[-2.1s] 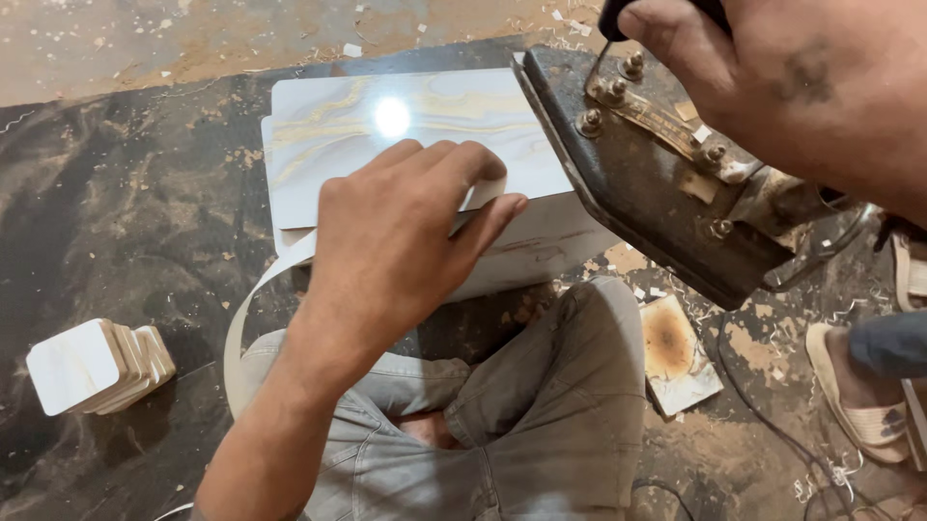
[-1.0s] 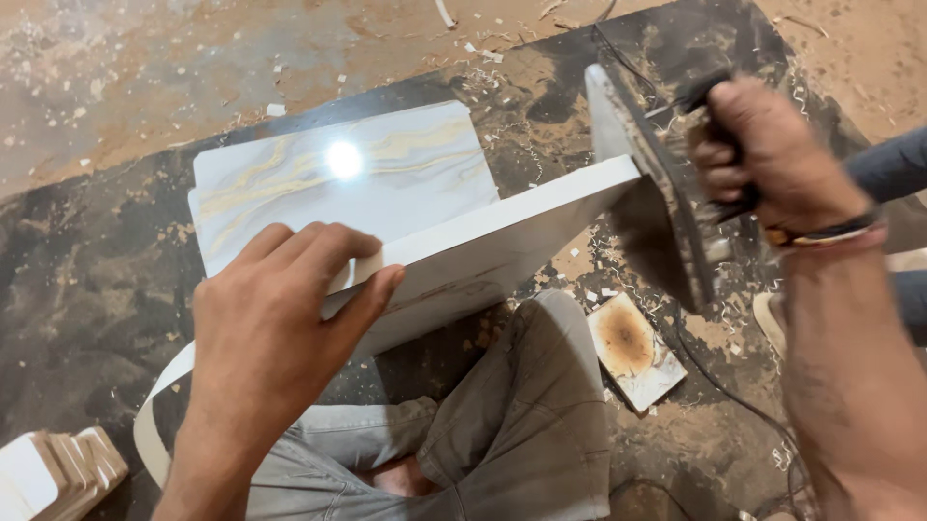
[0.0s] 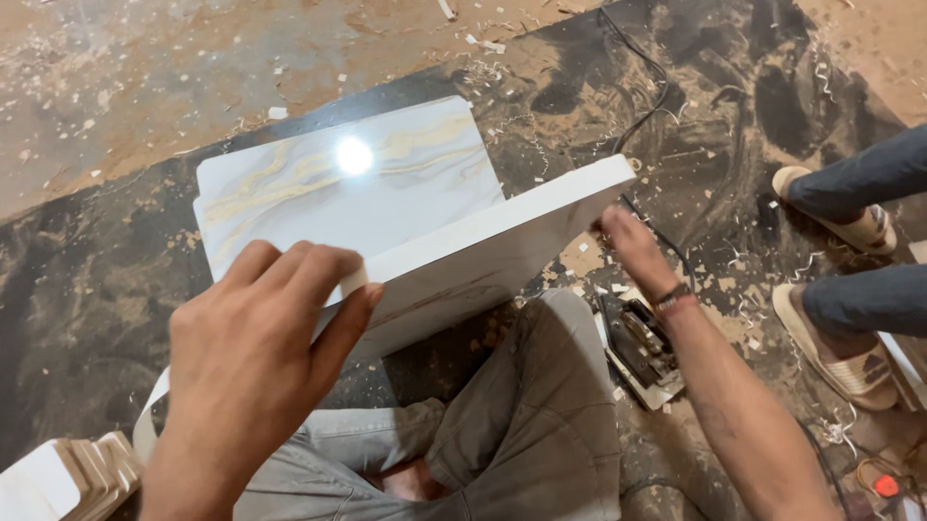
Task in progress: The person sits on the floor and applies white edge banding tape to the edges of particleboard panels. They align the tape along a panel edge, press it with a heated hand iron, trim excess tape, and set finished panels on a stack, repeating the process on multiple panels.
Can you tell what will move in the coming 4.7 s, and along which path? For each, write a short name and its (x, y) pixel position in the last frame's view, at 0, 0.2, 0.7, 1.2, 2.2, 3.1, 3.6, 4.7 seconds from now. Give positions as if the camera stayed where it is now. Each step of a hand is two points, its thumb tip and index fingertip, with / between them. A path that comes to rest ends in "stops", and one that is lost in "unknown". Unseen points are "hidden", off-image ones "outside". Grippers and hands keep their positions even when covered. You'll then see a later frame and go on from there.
metal hand iron with black handle: (637, 344) (637, 344) (637, 344) (637, 344) (637, 344) (637, 344) (627, 354) (440, 186)
marble-patterned particleboard panel: (471, 268) (465, 266) (459, 272) (477, 257) (469, 256) (462, 251) (465, 238) (430, 254)
white edge banding tape: (149, 405) (115, 425) (90, 419) (105, 428) (106, 415) (172, 351) (152, 350) (133, 334)
left hand: (375, 291)/(343, 287) (369, 291)/(335, 291) (344, 271)/(309, 267) (358, 271)/(311, 274) (355, 266)/(306, 268) (247, 333)/(223, 296) (202, 323)/(193, 292) (160, 328)/(155, 297)
right hand: (606, 207)/(594, 227) (615, 115)/(513, 124) (325, 192)/(296, 86) (527, 12)/outside (447, 124)/(445, 110) (509, 135)/(505, 62) (610, 319)/(631, 305) outside/(484, 5)

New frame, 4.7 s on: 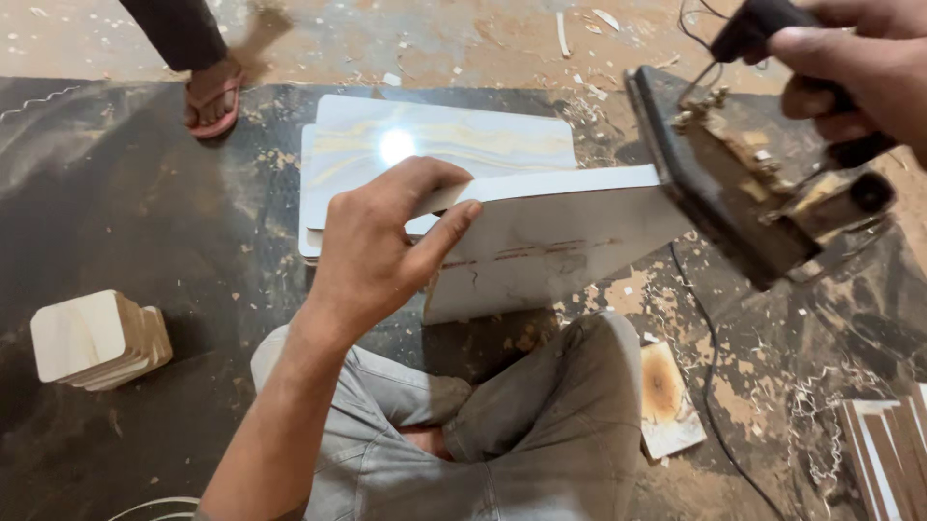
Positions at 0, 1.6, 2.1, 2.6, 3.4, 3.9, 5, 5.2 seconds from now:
metal hand iron with black handle: (731, 166) (526, 162) (531, 159) (536, 157) (546, 150) (710, 151) (478, 182) (465, 186)
marble-patterned particleboard panel: (550, 246) (525, 246) (531, 230) (528, 240) (528, 241) (566, 216) (581, 255) (582, 255)
white edge banding tape: (442, 200) (247, 389) (232, 379) (213, 366) (228, 351) (246, 345) (246, 358) (249, 358)
left hand: (476, 200)/(462, 179) (345, 238)/(339, 211) unknown
right hand: (784, 41)/(754, 59) (571, 11)/(580, 28) unknown

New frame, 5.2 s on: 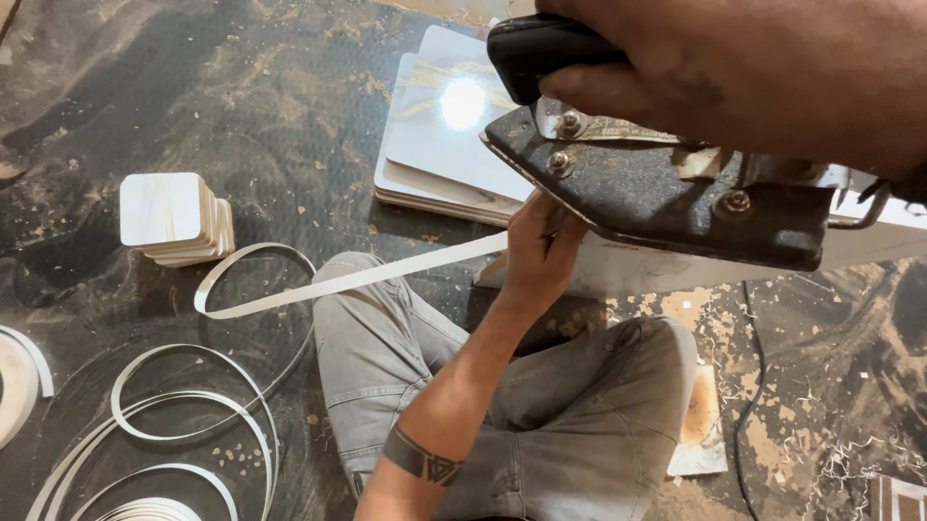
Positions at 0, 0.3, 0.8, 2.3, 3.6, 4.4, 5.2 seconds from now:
metal hand iron with black handle: (659, 166) (640, 170) (625, 184) (737, 426) (724, 430) stops
marble-patterned particleboard panel: (659, 266) (658, 270) (655, 272) (666, 253) (644, 255) (646, 271) (710, 272)
white edge banding tape: (340, 284) (340, 285) (343, 287) (481, 304) (369, 289) (380, 291) (403, 294)
left hand: (586, 208)/(587, 185) (581, 210)/(582, 205) (573, 221)/(574, 231) (649, 231)/(637, 197) (588, 203)/(588, 206) (550, 203)/(554, 204) (570, 229)/(558, 182)
right hand: (571, 114)/(574, 38) (545, 121)/(559, 51) (528, 112)/(560, 57) (724, 397)/(736, 393) (535, 168)/(538, 142) (496, 158)/(498, 125) (512, 288)/(464, 160)

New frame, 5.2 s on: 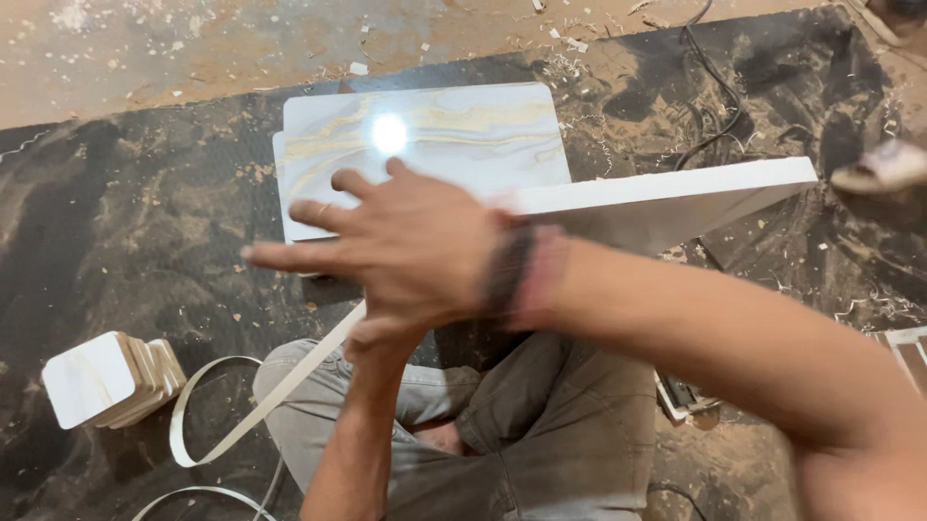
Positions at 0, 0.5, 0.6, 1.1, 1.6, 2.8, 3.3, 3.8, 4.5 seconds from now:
metal hand iron with black handle: (684, 395) (684, 395) (684, 395) (684, 395) (684, 395) (735, 277) (700, 224) (666, 213) (664, 210)
marble-patterned particleboard panel: (616, 224) (559, 248) (566, 232) (486, 275) (473, 285) (492, 272) (479, 269) (458, 276) (452, 275)
white edge banding tape: (275, 398) (282, 364) (286, 365) (284, 311) (377, 310) (400, 299) (391, 298) (387, 302) (380, 303)
left hand: (420, 263)/(400, 220) (458, 288)/(439, 271) (459, 288)/(438, 267) (439, 284)/(441, 259) (616, 267)/(622, 237) (612, 248)/(605, 234) (610, 245)/(600, 233) (601, 249)/(591, 239) (589, 252)/(578, 242)
right hand: (371, 351)/(267, 253) (481, 228)/(435, 132) (535, 201)/(515, 123) (629, 259)/(633, 233) (622, 261)/(632, 217) (767, 244)/(738, 254) (735, 180)/(713, 201) (655, 180)/(672, 184) (694, 164)/(679, 177)

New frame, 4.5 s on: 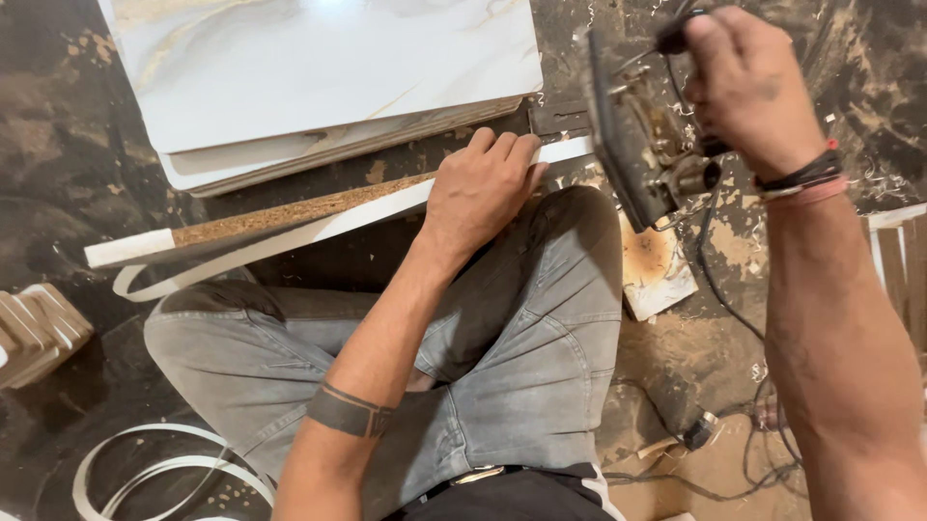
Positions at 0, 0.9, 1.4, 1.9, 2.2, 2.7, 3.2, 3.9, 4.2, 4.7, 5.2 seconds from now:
metal hand iron with black handle: (645, 130) (647, 133) (584, 155) (584, 154) (592, 159) (590, 157) (591, 149) (584, 125) (611, 115) (658, 147) (657, 247)
marble-patterned particleboard panel: (355, 210) (351, 210) (333, 219) (332, 218) (340, 217) (348, 224) (351, 211) (320, 220) (331, 216) stops
white edge banding tape: (268, 247) (269, 250) (267, 247) (267, 245) (272, 241) (151, 443) stops
left hand: (541, 167)/(525, 152) (545, 169)/(527, 154) (535, 175)/(516, 159) (545, 170)/(518, 144) (559, 163)/(538, 151) (501, 204)/(476, 150) (496, 180)/(470, 168) (458, 185)/(429, 174) (465, 180)/(430, 173) (509, 179)/(484, 126) (520, 151)/(504, 137)
right hand: (701, 24)/(676, 46) (675, 46)/(690, 50) (600, 80)/(631, 67) (603, 81)/(638, 71) (603, 80)/(641, 68) (599, 80)/(639, 68) (590, 72)/(628, 50) (596, 36)/(607, 28) (647, 39)/(640, 58) (653, 121)/(669, 112) (646, 184)/(662, 174)

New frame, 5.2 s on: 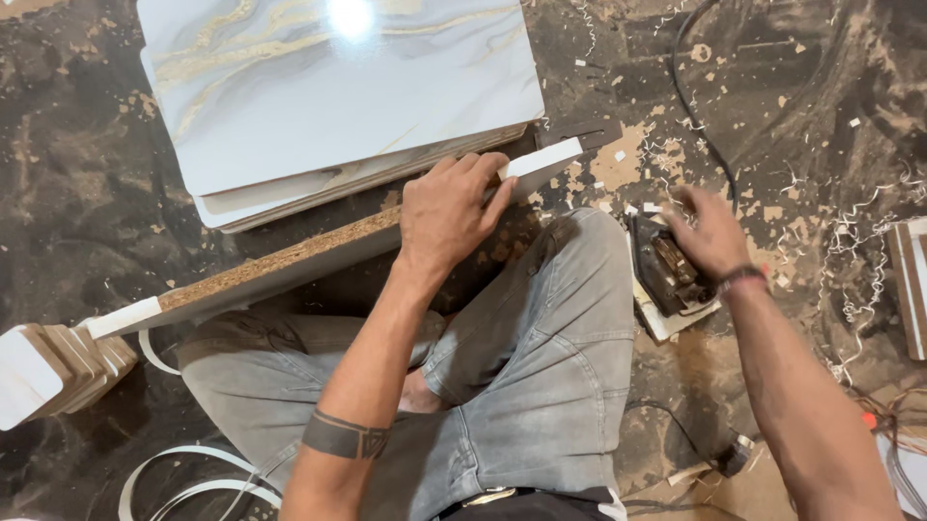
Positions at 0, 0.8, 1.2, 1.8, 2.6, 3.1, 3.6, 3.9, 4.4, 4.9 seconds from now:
marble-patterned particleboard panel: (340, 246) (317, 261) (309, 264) (308, 271) (386, 228) (369, 242) (344, 264) (338, 263) (357, 312) (386, 373)
black power cord with plug: (734, 457) (734, 457) (734, 457) (734, 457) (739, 469) (736, 339) (732, 316) (726, 302) (724, 334) (724, 334)
left hand: (513, 179)/(498, 166) (488, 198)/(453, 136) (399, 230)/(378, 214) (411, 240)/(380, 229) (355, 255)/(324, 242) (382, 255)/(345, 250) (404, 252)/(370, 244) (396, 258)/(367, 234) (345, 352)/(347, 330) (403, 413)/(398, 406)
right hand: (651, 201)/(668, 190) (475, 112)/(468, 90) (383, 167)/(390, 96) (395, 184)/(395, 172) (733, 456)/(770, 481) (718, 346)/(744, 333) (714, 325)/(738, 305) (700, 309)/(722, 295) (662, 251)/(633, 245) (649, 243)/(651, 245)

